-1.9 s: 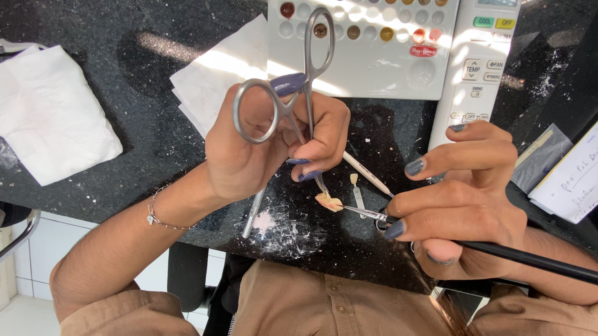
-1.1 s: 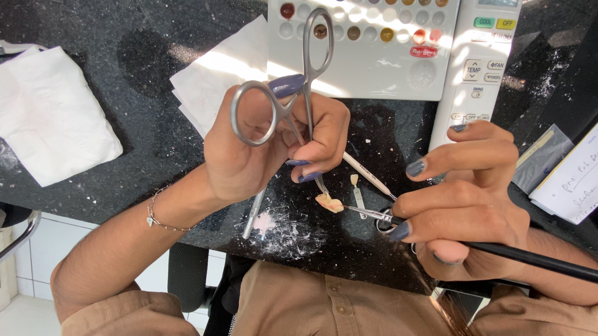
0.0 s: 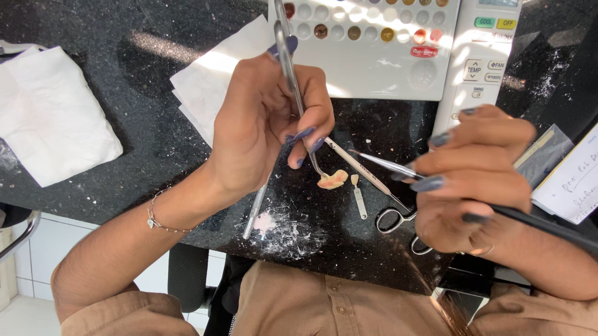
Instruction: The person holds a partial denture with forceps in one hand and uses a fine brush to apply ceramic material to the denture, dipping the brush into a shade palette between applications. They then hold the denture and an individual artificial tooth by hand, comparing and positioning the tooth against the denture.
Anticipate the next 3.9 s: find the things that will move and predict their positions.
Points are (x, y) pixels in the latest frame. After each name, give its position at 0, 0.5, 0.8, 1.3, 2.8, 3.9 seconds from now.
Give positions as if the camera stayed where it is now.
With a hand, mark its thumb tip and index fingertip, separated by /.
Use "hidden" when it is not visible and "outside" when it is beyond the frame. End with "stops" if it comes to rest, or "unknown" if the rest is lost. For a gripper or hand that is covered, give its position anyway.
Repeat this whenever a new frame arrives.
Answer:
partial denture with pink gum: (333, 180) (333, 181) (333, 182) (333, 181) (333, 185) (328, 193)
fine black-handled brush: (486, 203) (485, 170) (485, 175) (484, 180) (494, 176) (483, 198)
left hand: (258, 44)/(293, 134) (262, 47)/(287, 126) (261, 48)/(287, 131) (260, 47)/(287, 129) (263, 45)/(289, 130) (270, 38)/(293, 123)
right hand: (481, 217)/(451, 183) (457, 182)/(423, 170) (449, 186)/(417, 172) (451, 190)/(419, 176) (470, 187)/(435, 169) (454, 211)/(419, 193)

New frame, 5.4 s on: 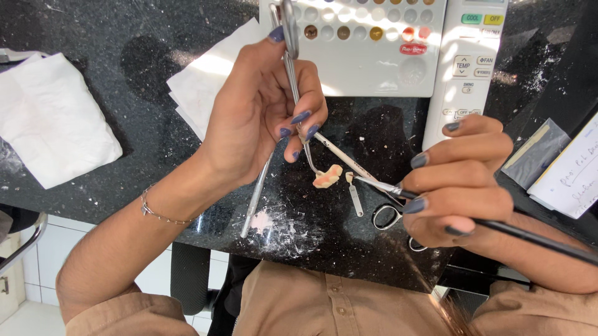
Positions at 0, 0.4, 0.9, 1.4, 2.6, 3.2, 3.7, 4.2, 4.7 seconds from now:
steel locking forceps with banded joint: (295, 95) (295, 97) (291, 102) (294, 102) (301, 205) (308, 205) (363, 139) (354, 122) (360, 173)
partial denture with pink gum: (328, 177) (325, 178) (319, 189) (313, 191) (254, 260) (246, 276) (304, 124) (305, 38) (380, 99)
fine black-handled brush: (486, 223) (470, 234) (452, 246) (467, 253) (388, 182) (412, 187) (463, 167) (480, 173) (492, 142)
left hand: (268, 32)/(294, 117) (270, 32)/(292, 116) (268, 31)/(284, 117) (278, 32)/(287, 119) (348, 182)/(316, 217) (345, 178)/(319, 223) (333, 146)/(355, 133) (340, 124)/(360, 131) (367, 169)/(383, 131)
right hand: (463, 231)/(428, 198) (429, 231)/(409, 205) (399, 240)/(397, 221) (453, 273)/(420, 231) (346, 219)/(345, 178) (374, 197)/(379, 185) (431, 151)/(434, 152) (447, 171)/(453, 144) (468, 167)/(472, 132)

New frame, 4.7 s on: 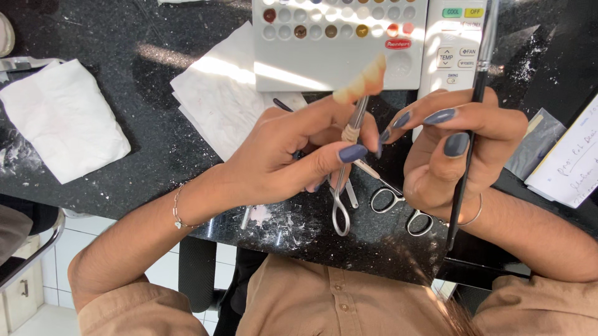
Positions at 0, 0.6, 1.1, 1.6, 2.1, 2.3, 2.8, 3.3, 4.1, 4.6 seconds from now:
steel locking forceps with banded joint: (348, 154) (339, 155) (335, 167) (332, 169) (335, 181) (336, 184) (339, 197) (334, 220) (331, 237) (331, 238)
partial denture with pink gum: (363, 82) (349, 88) (344, 82) (343, 77) (353, 91) (353, 97) (369, 123) (383, 153) (390, 204) (387, 189)
fine black-handled brush: (474, 121) (479, 128) (523, 114) (523, 105) (521, 103) (519, 102) (517, 97) (518, 96) (512, 93) (511, 92)
left hand: (351, 148)/(369, 115) (347, 151)/(365, 129) (343, 148)/(351, 160) (339, 146)/(338, 172) (345, 161)/(350, 179) (347, 164)/(354, 183) (353, 184)/(356, 201) (353, 209)/(348, 224) (349, 243)/(392, 219) (348, 237)/(369, 244)
right hand: (451, 147)/(456, 113) (454, 125)/(480, 99) (494, 101)/(502, 47) (495, 99)/(476, 53) (497, 101)/(465, 61) (496, 102)/(471, 60) (498, 100)/(476, 55) (501, 99)/(467, 61) (500, 98)/(468, 65) (498, 101)/(468, 68)

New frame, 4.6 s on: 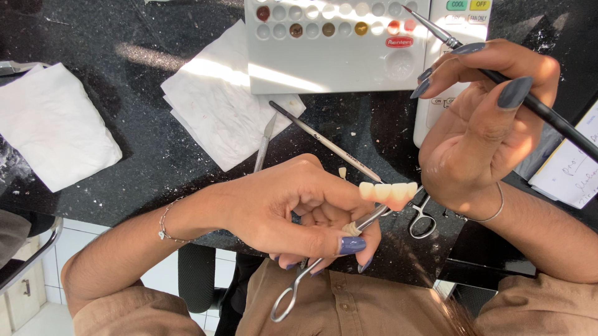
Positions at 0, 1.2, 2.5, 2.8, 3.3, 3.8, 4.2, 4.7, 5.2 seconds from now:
steel locking forceps with banded joint: (332, 245) (245, 134) (286, 128) (296, 125) (334, 148) (342, 153) (342, 151) (342, 156) (331, 141)
partial denture with pink gum: (389, 194) (177, 15) (262, 9) (276, 9) (329, 64) (348, 87) (350, 77) (343, 89) (316, 59)
fine black-handled brush: (519, 93) (368, 186) (400, 140) (420, 122) (512, 130) (515, 130) (512, 131) (472, 140) (508, 127)
artificial tooth on metal shade tab: (343, 174) (346, 194) (355, 126) (372, 149) (399, 116) (404, 107) (404, 113) (382, 111) (415, 86)
left hand: (350, 245)/(371, 250) (238, 110)/(257, 135) (282, 101)/(307, 126) (297, 96)/(319, 127) (339, 136)/(341, 157) (347, 151)/(378, 141) (350, 142)/(374, 149) (350, 149)/(370, 144) (339, 131)/(361, 106)
right hand: (506, 103)/(473, 68) (359, 188)/(339, 174) (365, 139)/(381, 138) (372, 113)/(406, 120) (425, 103)/(482, 97) (437, 110)/(490, 130) (431, 106)/(489, 135) (405, 127)/(466, 120) (435, 103)/(492, 102)

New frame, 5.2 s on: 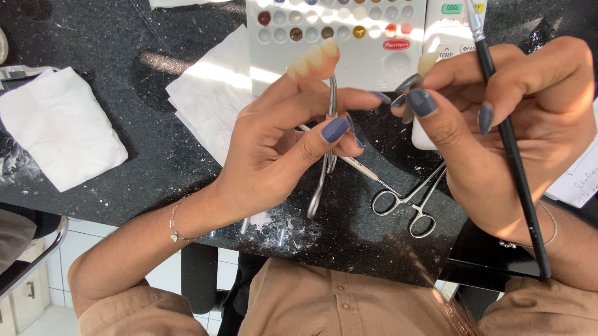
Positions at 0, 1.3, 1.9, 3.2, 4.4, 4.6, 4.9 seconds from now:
steel locking forceps with banded joint: (330, 140) (331, 151) (330, 170) (335, 160) stops
partial denture with pink gum: (315, 61) (337, 85) (355, 124) (352, 97) stops
fine black-handled brush: (505, 126) (480, 141) (490, 149) (483, 126) (478, 132) stops
artificial tooth on metal shade tab: (413, 86) (397, 110) (400, 129) (383, 105) (378, 108) stops
left hand: (338, 130)/(359, 106) (349, 140)/(359, 126) (356, 161)/(375, 125) (351, 148)/(367, 133) (350, 147)/(364, 139) stops
right hand: (432, 102)/(489, 101) (409, 115)/(458, 120) (417, 137)/(465, 127) (404, 110)/(449, 102) (396, 111)/(440, 111) stops

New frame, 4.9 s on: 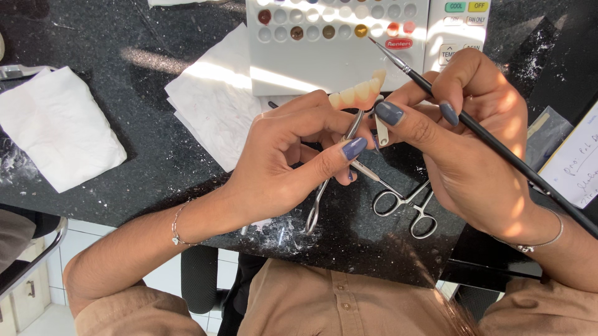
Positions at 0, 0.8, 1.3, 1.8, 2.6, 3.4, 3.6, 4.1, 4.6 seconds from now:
steel locking forceps with banded joint: (339, 159) (340, 161) (341, 169) (341, 171) (342, 171) (339, 169) (336, 169) (336, 177) (310, 254)
partial denture with pink gum: (355, 94) (360, 100) (360, 110) (360, 113) (363, 115) (351, 110) (350, 120) (355, 130) (288, 189)
fine black-handled brush: (481, 131) (484, 132) (481, 131) (478, 130) (479, 131) (484, 140) (486, 142) (489, 154) (480, 208)
artificial tooth on metal shade tab: (380, 106) (384, 106) (381, 107) (379, 108) (380, 108) (386, 116) (391, 117) (395, 131) (373, 177)
left hand: (352, 148)/(367, 141) (353, 150)/(365, 141) (352, 155)/(356, 145) (354, 157)/(359, 141) (357, 158)/(361, 144) (354, 155)/(369, 132) (354, 157)/(375, 124) (358, 166)/(379, 131) (311, 233)/(311, 172)
right hand: (401, 112)/(442, 113) (400, 108)/(445, 108) (398, 112)/(441, 110) (394, 114)/(439, 112) (398, 115)/(441, 113) (401, 122)/(452, 120) (412, 128)/(461, 123) (413, 140)/(465, 133) (399, 186)/(437, 180)

